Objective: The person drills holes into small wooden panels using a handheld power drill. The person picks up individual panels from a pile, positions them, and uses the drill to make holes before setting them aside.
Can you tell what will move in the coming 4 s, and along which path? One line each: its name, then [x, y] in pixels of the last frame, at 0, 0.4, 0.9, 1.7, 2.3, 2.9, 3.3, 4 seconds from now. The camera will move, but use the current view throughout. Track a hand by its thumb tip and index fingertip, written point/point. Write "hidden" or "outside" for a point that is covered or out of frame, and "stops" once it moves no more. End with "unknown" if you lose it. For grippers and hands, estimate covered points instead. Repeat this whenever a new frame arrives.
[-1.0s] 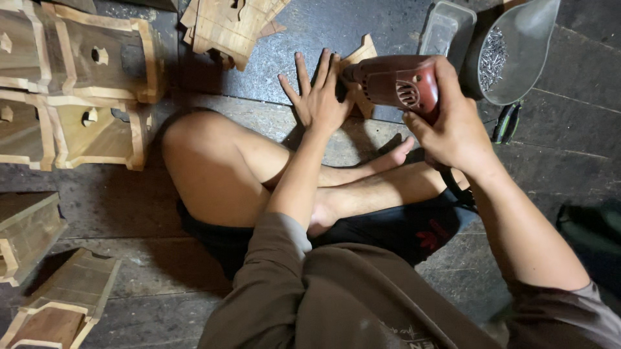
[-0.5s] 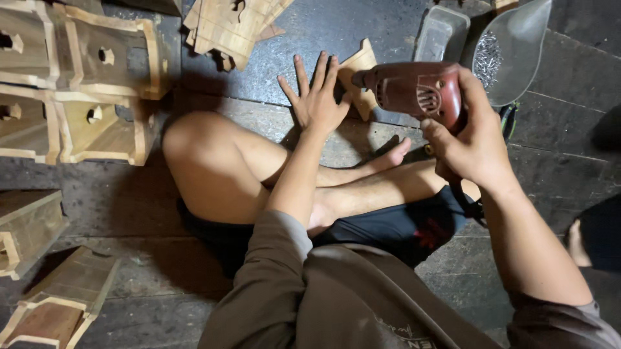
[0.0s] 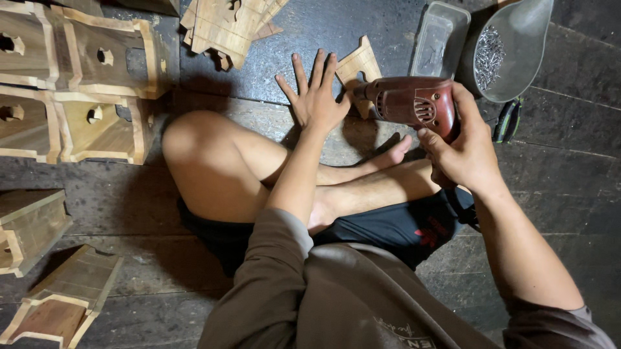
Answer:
red power drill: [412, 104] [410, 102] [425, 111] [472, 123] [468, 113] [469, 118] [468, 120] [478, 128]
pale wooden panel with cutout: [360, 75] [360, 75] [355, 72] [262, 1] [243, 14] stops
yellow wooden panel with cutout: hidden hidden hidden hidden hidden outside [353, 57] [354, 81]
tan wooden panel with cutout: hidden hidden hidden hidden hidden hidden [358, 29] [339, 9]
left hand: [351, 94]/[333, 54] [355, 101]/[334, 54] [351, 108]/[330, 56] [284, 43]/outside outside [332, 38]/outside [361, 63]/[370, 43] [339, 93]/[363, 72]
right hand: [425, 134]/[446, 83] [415, 136]/[431, 79] [436, 144]/[457, 86] [475, 158]/[481, 135] [467, 147]/[480, 126] [465, 147]/[486, 132] [460, 148]/[485, 135] [469, 155]/[497, 143]

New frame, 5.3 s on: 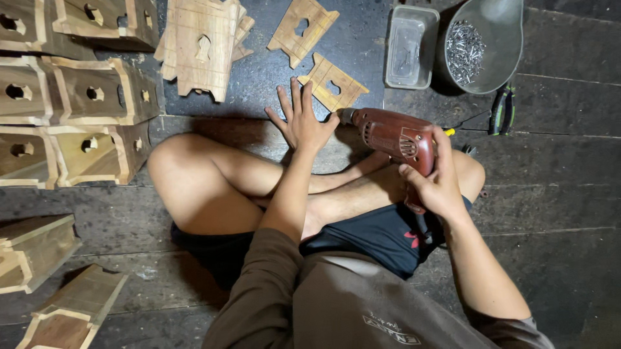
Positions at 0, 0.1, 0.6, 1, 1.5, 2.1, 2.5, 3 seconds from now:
red power drill: [396, 136] [390, 133] [373, 122] [384, 113] [350, 86] [335, 84] [359, 91] [366, 103]
left hand: [334, 118]/[308, 84] [336, 119]/[309, 84] [342, 118]/[309, 83] [338, 123]/[311, 84] [307, 93]/[302, 76] [329, 103]/[308, 78] [324, 106]/[309, 75] [323, 105]/[307, 75]
right hand: [403, 166]/[430, 124] [398, 166]/[422, 118] [377, 153]/[391, 95] [398, 147]/[411, 92] [363, 117]/[374, 66] [354, 117]/[351, 57] [373, 125]/[380, 67] [381, 136]/[391, 80]

